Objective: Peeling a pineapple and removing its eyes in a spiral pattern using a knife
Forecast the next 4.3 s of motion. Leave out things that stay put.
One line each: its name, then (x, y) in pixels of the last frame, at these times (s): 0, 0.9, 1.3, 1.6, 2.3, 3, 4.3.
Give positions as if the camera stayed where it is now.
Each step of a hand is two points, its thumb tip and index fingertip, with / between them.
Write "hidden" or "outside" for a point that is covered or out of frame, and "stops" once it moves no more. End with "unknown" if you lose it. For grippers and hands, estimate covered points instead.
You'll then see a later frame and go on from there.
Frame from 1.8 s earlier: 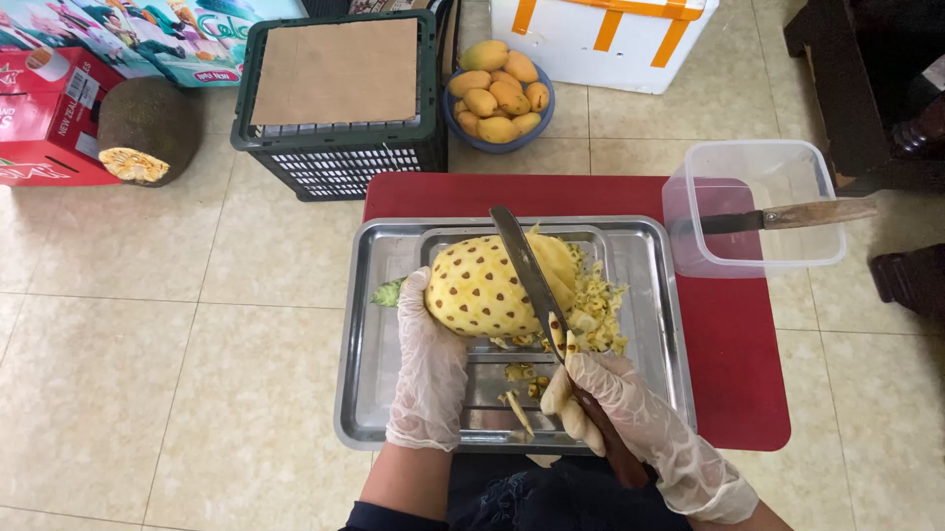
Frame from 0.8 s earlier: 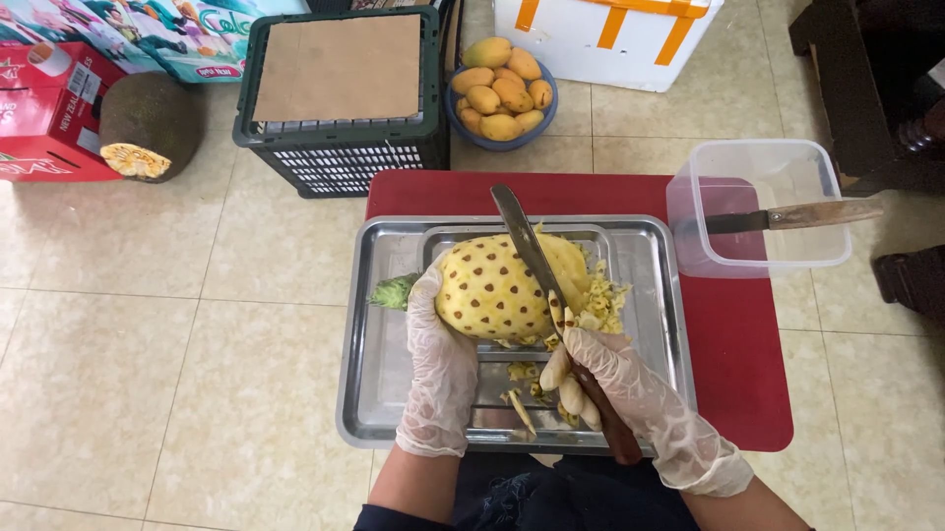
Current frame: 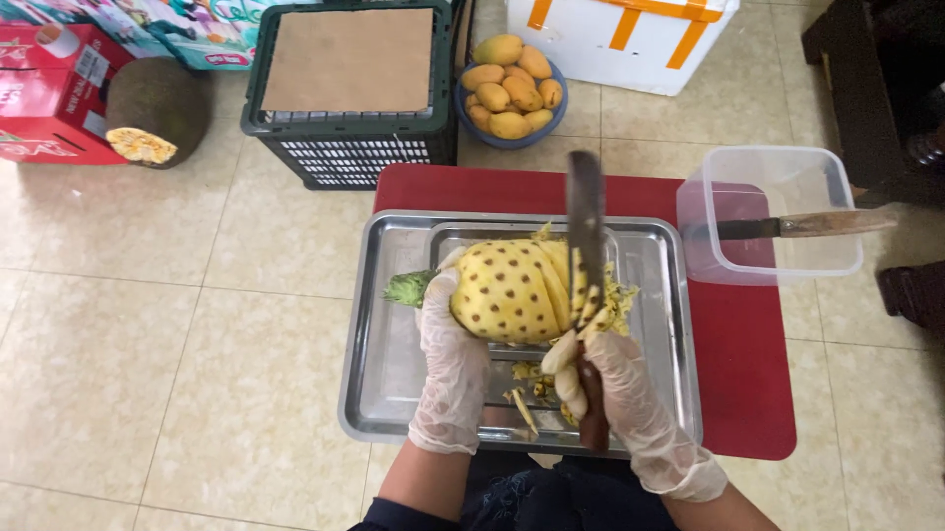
long knife with dark brown handle: (589, 299) (555, 347) (550, 347) (556, 334) (579, 338) (574, 341) (567, 341)
right hand: (594, 331)/(548, 366) (558, 378)/(569, 392) (551, 374)/(552, 375) (546, 353)/(543, 375) (591, 351)/(567, 402) (586, 355)/(567, 406) (573, 353)/(554, 403)

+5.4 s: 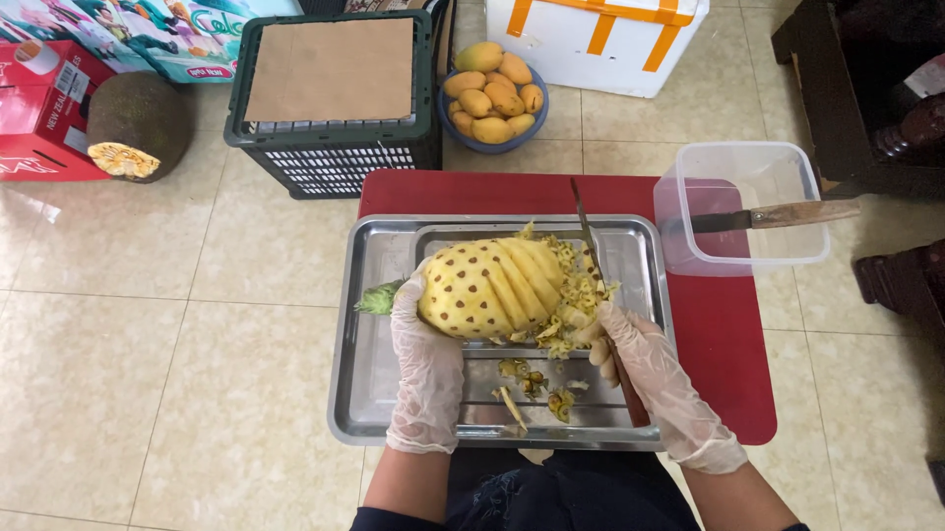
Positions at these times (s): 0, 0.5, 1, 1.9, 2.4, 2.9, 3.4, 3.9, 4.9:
peeled pineapple with green stem: (492, 288) (508, 297) (502, 295) (513, 283) (519, 286) (527, 292) (517, 290) (516, 290) (543, 291)
long knife with dark brown handle: (605, 298) (583, 309) (601, 306) (546, 356) (541, 354) (535, 338) (524, 355) (567, 358) (579, 348)
left hand: (422, 266)/(426, 253) (455, 274)/(437, 261) (442, 277)/(441, 257) (443, 278)/(450, 261) (448, 286)/(459, 251) (458, 300)/(463, 266) (437, 280)/(456, 245) (440, 279)/(454, 241) (478, 283)/(496, 244)
right hand: (602, 305)/(591, 334) (587, 303)/(570, 344) (607, 308)/(583, 349) (554, 383)/(547, 375) (551, 384)/(549, 406) (541, 365)/(533, 393) (537, 404)/(521, 415) (583, 360)/(561, 404) (595, 351)/(563, 417)

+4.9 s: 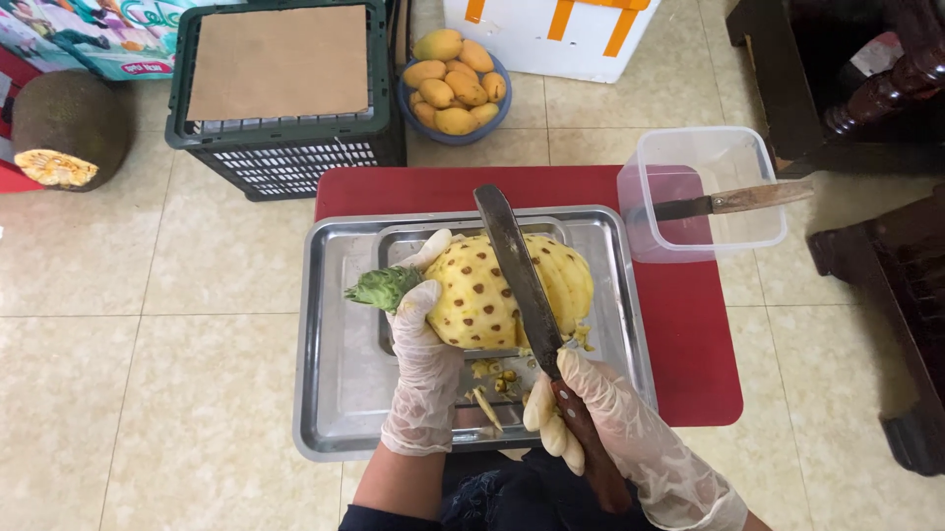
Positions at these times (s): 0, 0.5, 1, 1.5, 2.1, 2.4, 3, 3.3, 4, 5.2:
peeled pineapple with green stem: (505, 291) (522, 289) (522, 282) (505, 274) (481, 274) (481, 273) (480, 267) (494, 270) (513, 274) (502, 282)
long knife with dark brown handle: (546, 345) (553, 319) (564, 303) (554, 323) (574, 318) (558, 340) (524, 342) (517, 325) (540, 318) (555, 334)
left hand: (435, 287)/(454, 244) (462, 288)/(474, 241) (484, 293)/(466, 251) (447, 269)/(449, 230) (439, 265)/(427, 230) (424, 269)/(416, 240) (409, 275)/(406, 252) (423, 279)/(429, 234) (456, 298)/(436, 251) (436, 283)/(451, 234)
right hand: (562, 347)/(534, 417) (567, 319)/(541, 394) (579, 307)/(544, 374) (565, 347)/(542, 386) (569, 316)/(566, 356) (561, 355)/(550, 384) (537, 377)/(552, 396) (528, 361)/(541, 387) (543, 333)/(526, 374) (574, 334)/(538, 407)

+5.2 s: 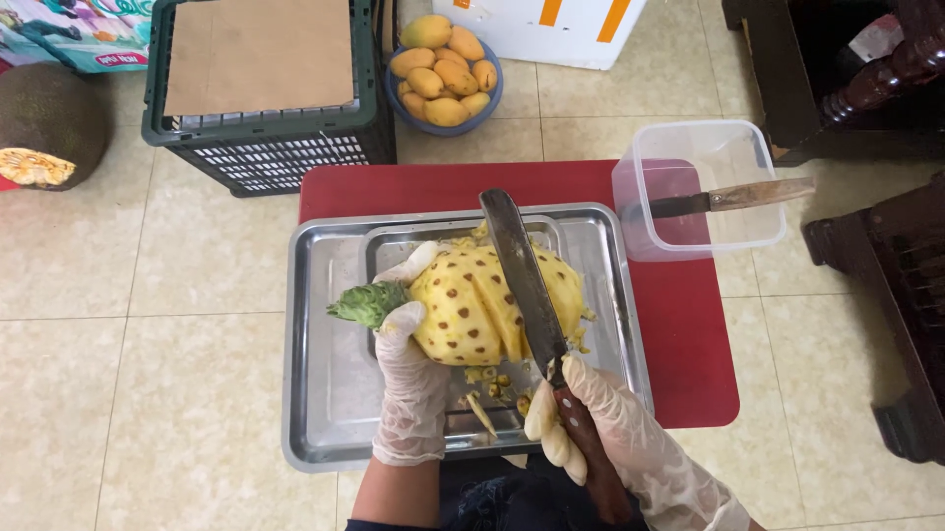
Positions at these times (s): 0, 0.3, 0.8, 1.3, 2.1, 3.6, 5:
peeled pineapple with green stem: (492, 304) (499, 304) (486, 305) (482, 283) (483, 282) (495, 287) (522, 310)
long knife with dark brown handle: (549, 351) (550, 347) (565, 309) (513, 370) (518, 363) (543, 364) (553, 315)
left hand: (421, 309)/(437, 252) (426, 315)/(424, 272) (432, 309)/(436, 259) (405, 287)/(412, 252) (407, 281)/(413, 250) (423, 284)/(431, 249) (483, 311)/(473, 271)
right hand: (569, 352)/(532, 429) (570, 350)/(533, 424) (584, 337)/(538, 399) (526, 407)/(544, 419) (526, 396)/(544, 408) (556, 361)/(534, 436) (566, 318)/(533, 385)

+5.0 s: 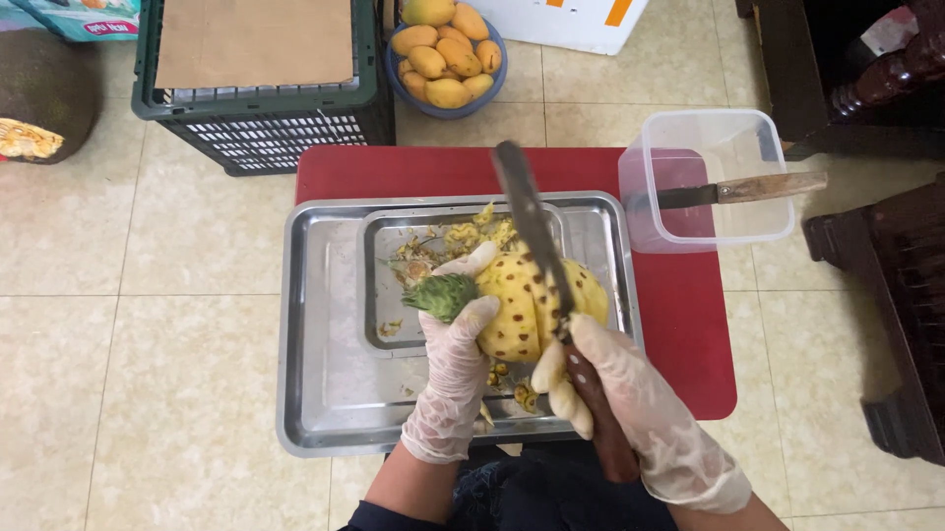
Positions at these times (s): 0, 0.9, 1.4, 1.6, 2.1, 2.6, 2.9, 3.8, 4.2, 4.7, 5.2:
peeled pineapple with green stem: (532, 304) (517, 300) (524, 305) (521, 303) (518, 300) (506, 297) (504, 295) (510, 296) (502, 263) (499, 254) (510, 245)
long knife with dark brown handle: (563, 310) (551, 374) (549, 378) (541, 359) (557, 360) (580, 367) (579, 368) (610, 325) (533, 335) (534, 337) (530, 311)
left hand: (491, 304)/(481, 261) (473, 311)/(407, 200) (473, 317)/(403, 197) (490, 324)/(421, 202) (472, 304)/(398, 195) (459, 298)/(390, 190) (456, 297)/(386, 190) (464, 293)/(459, 244) (441, 247)/(426, 230) (442, 243)/(426, 223) (453, 234)/(439, 212)
right hand: (576, 313)/(539, 380) (574, 422)/(575, 451) (582, 427)/(571, 453) (565, 405)/(561, 443) (583, 426)/(555, 434) (608, 382)/(579, 467) (606, 389)/(576, 457) (611, 343)/(594, 395) (540, 378)/(558, 398) (541, 377)/(533, 364) (534, 349)/(543, 363)

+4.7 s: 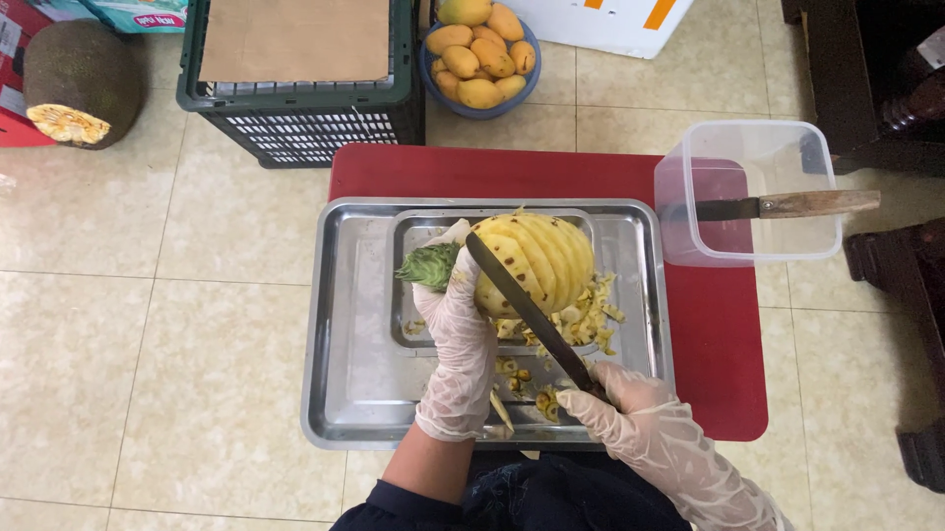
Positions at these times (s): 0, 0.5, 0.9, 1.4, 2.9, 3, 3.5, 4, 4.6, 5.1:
peeled pineapple with green stem: (530, 264) (544, 256) (552, 250) (534, 253) (513, 247) (504, 243) (489, 237) (510, 244) (517, 248) (531, 254)
long knife with dark brown handle: (561, 350) (558, 323) (544, 284) (579, 333) (554, 353) (562, 354) (568, 357) (538, 344) (531, 332) (520, 321)
left hand: (474, 251)/(458, 229) (487, 243)/(472, 219) (504, 236)/(487, 211) (462, 225)/(456, 204) (474, 239)/(444, 203) (470, 240)/(431, 203) (395, 220)/(413, 220) (424, 232)/(446, 228) (439, 241)/(444, 234) (451, 236)/(461, 232)
right hand: (568, 392)/(558, 377) (561, 363)/(569, 377) (550, 337)/(554, 347) (585, 342)/(563, 406) (553, 369)/(548, 415) (565, 367)/(552, 418) (558, 381)/(549, 386) (537, 383)/(547, 366) (529, 366)/(532, 345) (518, 369)/(527, 374)

